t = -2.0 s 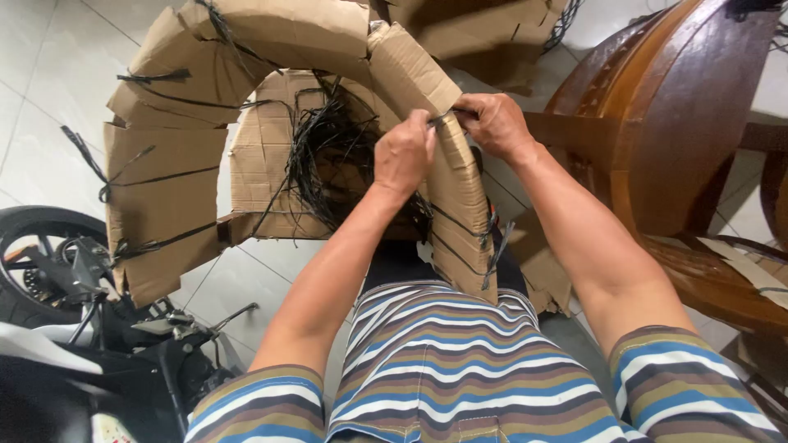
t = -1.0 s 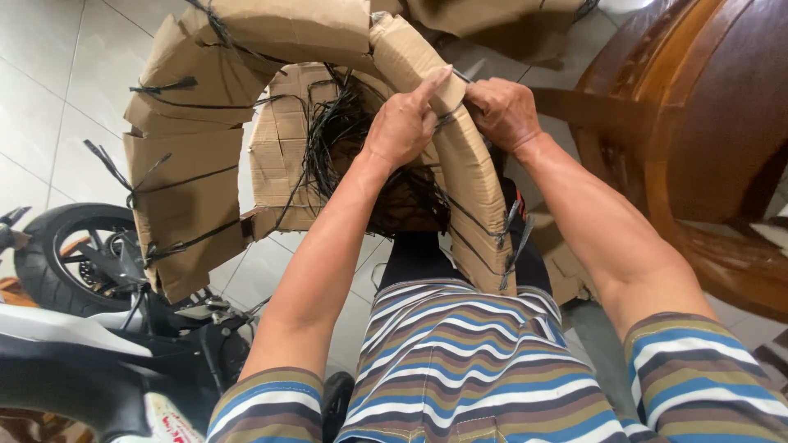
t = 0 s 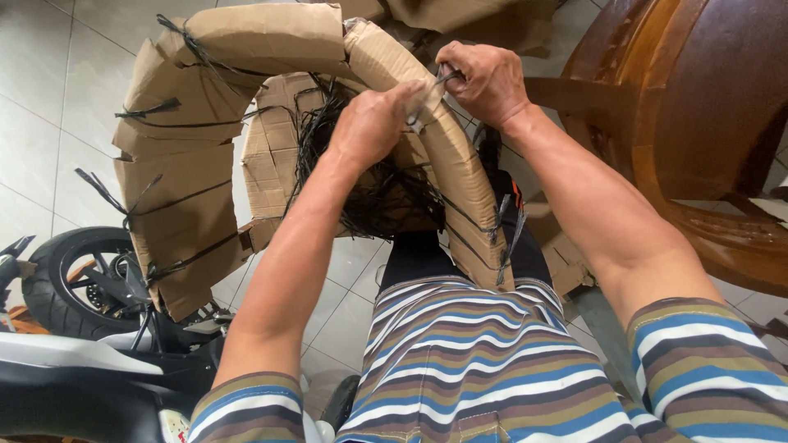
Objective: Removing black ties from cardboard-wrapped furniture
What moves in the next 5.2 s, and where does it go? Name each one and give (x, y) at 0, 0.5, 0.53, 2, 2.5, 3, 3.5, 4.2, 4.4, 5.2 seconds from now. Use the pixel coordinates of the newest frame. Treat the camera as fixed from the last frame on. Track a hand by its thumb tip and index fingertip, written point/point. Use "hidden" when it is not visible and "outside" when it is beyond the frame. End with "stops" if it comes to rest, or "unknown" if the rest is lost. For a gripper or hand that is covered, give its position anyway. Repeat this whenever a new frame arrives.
black plastic tie: (431, 92) (423, 96) (423, 97) (409, 117) (414, 106) (421, 103) (450, 91) (436, 79) (437, 80) (423, 91)
left hand: (405, 105)/(417, 83) (398, 130)/(390, 130) (398, 130)/(388, 135) (336, 133)/(320, 132) (394, 105)/(411, 102) (411, 92)/(417, 106) (444, 92)/(440, 91) (435, 87)/(440, 92) (438, 75)/(433, 92) (423, 91)/(407, 53)
right hand: (453, 67)/(445, 63) (464, 76)/(466, 86) (467, 68)/(468, 77) (427, 99)/(442, 89) (427, 98)/(449, 92) (449, 96)/(454, 98) (502, 69)/(505, 80) (456, 85)/(447, 54) (456, 85)/(459, 71) (435, 91)/(443, 98)

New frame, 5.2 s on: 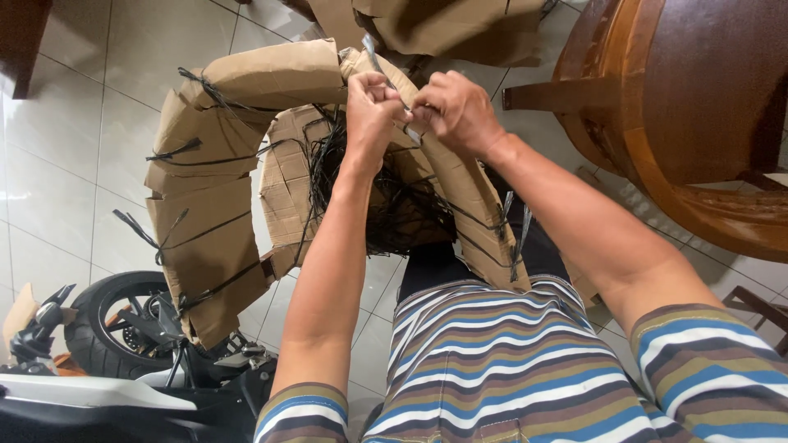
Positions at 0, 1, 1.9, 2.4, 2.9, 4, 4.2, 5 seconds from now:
black plastic tie: (406, 108) (417, 101) (426, 108) (410, 125) stops
black plastic tie: hidden hidden hidden hidden hidden hidden (343, 211) (297, 220)
left hand: (401, 108)/(383, 76) (413, 107)/(412, 112) (413, 121)/(414, 134) (342, 200)/(351, 199) (378, 291)/(383, 291) (349, 223)/(349, 223) (357, 217)/(356, 217) (294, 245)/(291, 227)
right hand: (413, 106)/(422, 111) (421, 90)/(424, 98) (458, 49)/(452, 64) (471, 150)/(501, 109) (451, 201)/(462, 172) (459, 188)/(468, 162) (461, 188)/(471, 160) (465, 186)/(478, 159)

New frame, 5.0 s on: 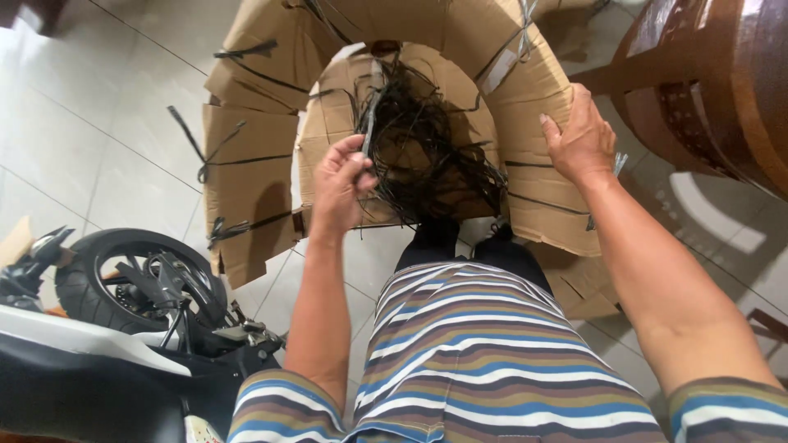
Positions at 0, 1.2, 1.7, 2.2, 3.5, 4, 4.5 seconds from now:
black plastic tie: (368, 129) (435, 225) (477, 210) (481, 214) (471, 216) (482, 226) (493, 220)
left hand: (360, 157)/(359, 138) (382, 233)/(373, 215) (467, 214)/(464, 212) (474, 221)/(474, 222) (461, 217)/(461, 228) (473, 228)/(470, 223) (472, 226)/(473, 226)
right hand: (550, 120)/(571, 89) (504, 230)/(499, 239) (494, 206)/(494, 237) (487, 210)/(486, 205) (479, 220)/(478, 205) (496, 211)/(487, 233) (521, 197)/(506, 232)

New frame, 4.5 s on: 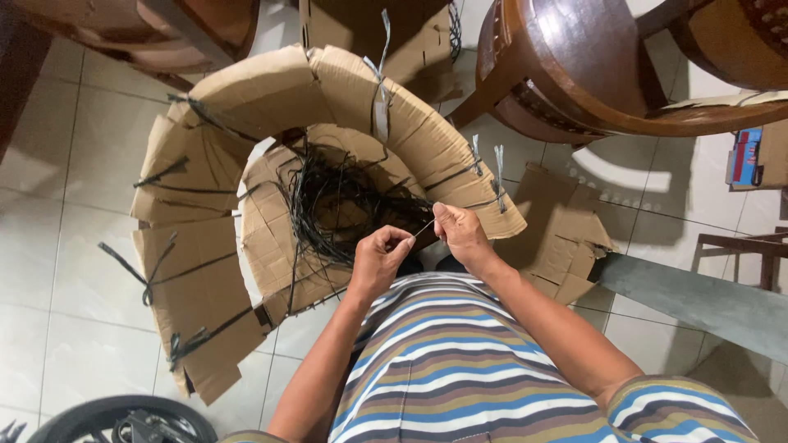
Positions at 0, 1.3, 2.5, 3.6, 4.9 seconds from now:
black plastic tie: (424, 229) (500, 172) (421, 138) (468, 91) (452, 99)
left hand: (408, 241)/(409, 241) (393, 190)/(397, 189) (403, 178)/(401, 185) (470, 87)/(470, 105) (452, 113)/(454, 109)
right hand: (437, 201)/(439, 235) (513, 154)/(506, 162) (450, 120)/(445, 118) (461, 89)/(458, 111) (452, 97)/(459, 105)

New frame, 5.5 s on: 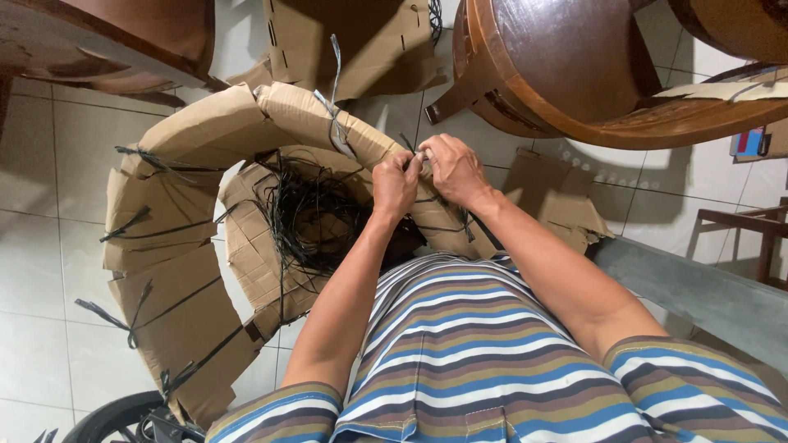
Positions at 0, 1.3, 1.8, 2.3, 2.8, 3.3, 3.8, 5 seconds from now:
left hand: (419, 158)/(421, 164) (392, 173)/(394, 160) (425, 174)/(416, 180) (411, 171)/(419, 169) (409, 165)/(420, 173) (432, 160)/(432, 150) (419, 146)/(419, 147) (414, 161)/(409, 142)
right hand: (428, 150)/(422, 149) (422, 171)/(422, 171) (428, 167)/(431, 165) (439, 130)/(441, 144) (448, 123)/(444, 134) (433, 136)/(433, 153) (430, 154)/(418, 149) (425, 157)/(422, 157)

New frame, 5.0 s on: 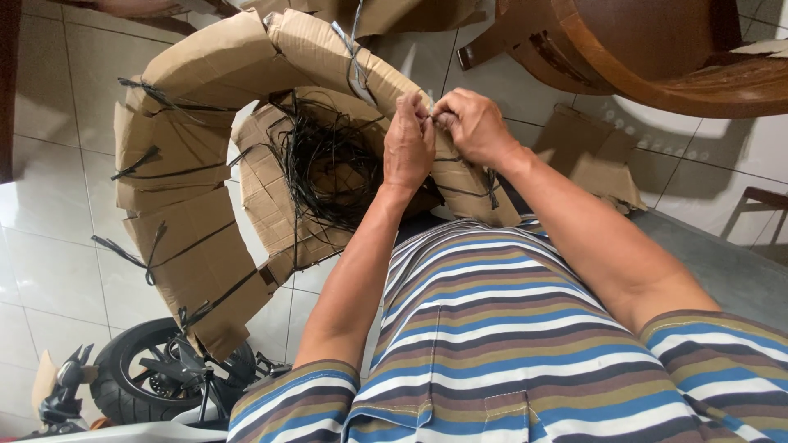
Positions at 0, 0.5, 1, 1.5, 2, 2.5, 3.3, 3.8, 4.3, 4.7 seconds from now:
black plastic tie: hidden hidden hidden hidden hidden hidden hidden (341, 166) (313, 171) (295, 167)
left hand: (428, 122)/(423, 100) (437, 120)/(434, 116) (429, 129)/(425, 132) (404, 197)/(395, 193) (362, 228)/(362, 229) (361, 141)/(361, 134) (342, 206)/(346, 208) (354, 174)/(348, 168) (324, 187)/(311, 179) (293, 198)/(296, 192)
right hand: (440, 118)/(437, 117) (445, 117)/(442, 116) (462, 104)/(471, 111) (442, 117)/(467, 67) (437, 132)/(443, 80) (437, 141)/(441, 93) (439, 128)/(440, 84) (431, 119)/(429, 75) (440, 124)/(441, 79) (433, 124)/(438, 73)

